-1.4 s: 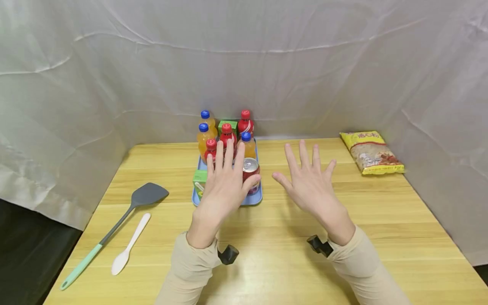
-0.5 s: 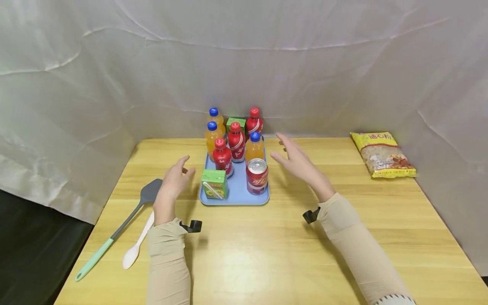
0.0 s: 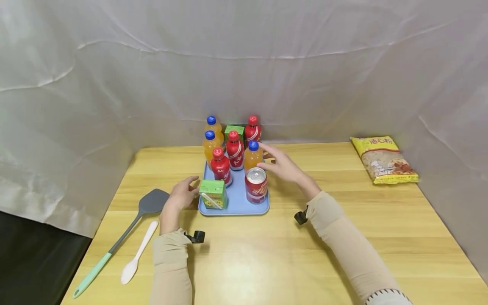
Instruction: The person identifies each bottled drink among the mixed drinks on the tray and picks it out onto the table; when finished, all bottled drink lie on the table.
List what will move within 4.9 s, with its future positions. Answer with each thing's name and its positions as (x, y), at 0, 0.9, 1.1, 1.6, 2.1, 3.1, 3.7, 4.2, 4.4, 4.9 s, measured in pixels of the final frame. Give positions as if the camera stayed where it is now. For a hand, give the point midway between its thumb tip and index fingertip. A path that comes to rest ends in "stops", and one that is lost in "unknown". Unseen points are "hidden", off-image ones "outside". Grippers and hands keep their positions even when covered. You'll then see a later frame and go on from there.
orange soda bottle with blue cap: (253, 158) (254, 157) (257, 151) (279, 141) (289, 138) stops
right hand: (258, 153) (256, 151) (260, 146) (282, 133) (292, 128) (295, 124) (248, 139) (239, 147) stops

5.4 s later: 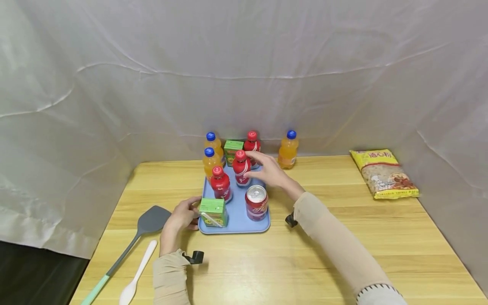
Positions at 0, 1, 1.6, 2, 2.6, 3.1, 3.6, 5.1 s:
red bottle with red cap: (242, 169) (285, 155) (309, 153) stops
right hand: (245, 163) (289, 150) (314, 148) (317, 147) (314, 146) (315, 143) (279, 144) (254, 147)

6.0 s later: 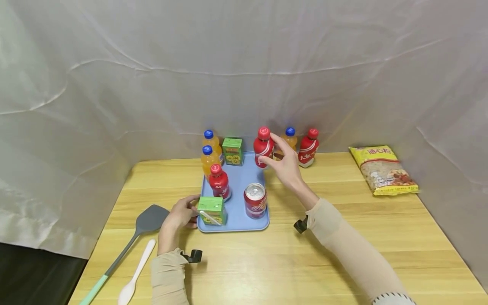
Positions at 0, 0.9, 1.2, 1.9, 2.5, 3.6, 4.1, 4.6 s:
red bottle with red cap: (263, 148) (308, 154) (322, 154) (332, 154) stops
right hand: (265, 145) (310, 150) (324, 149) (335, 147) (339, 147) (295, 146) (240, 159) (222, 169)

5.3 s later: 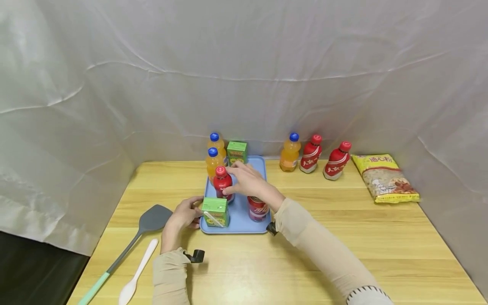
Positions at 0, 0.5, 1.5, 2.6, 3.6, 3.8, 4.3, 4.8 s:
red bottle with red cap: (223, 185) (225, 181) (261, 152) (292, 162) (291, 168) stops
right hand: (224, 180) (226, 177) (261, 146) (295, 154) (295, 161) (296, 160) (270, 141) (228, 147)

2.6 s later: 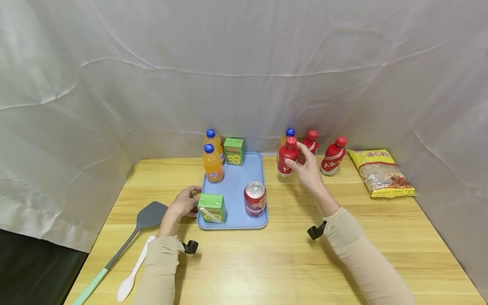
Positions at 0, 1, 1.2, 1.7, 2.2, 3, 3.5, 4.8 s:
red bottle with red cap: (287, 158) (286, 164) stops
orange soda bottle with blue cap: (213, 165) (213, 165) (213, 165) (213, 165) (213, 165) (213, 165) (212, 165) (231, 145)
right hand: (291, 150) (291, 157) (292, 156) (265, 137) (224, 144) (210, 155) (213, 154) (231, 133)

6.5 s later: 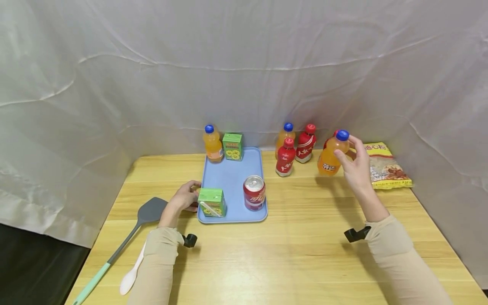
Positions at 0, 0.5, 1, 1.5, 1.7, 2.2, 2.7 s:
orange soda bottle with blue cap: (333, 155) (335, 163) stops
right hand: (341, 142) (344, 150) (346, 153) (348, 152) (337, 139) (254, 121) (231, 124)

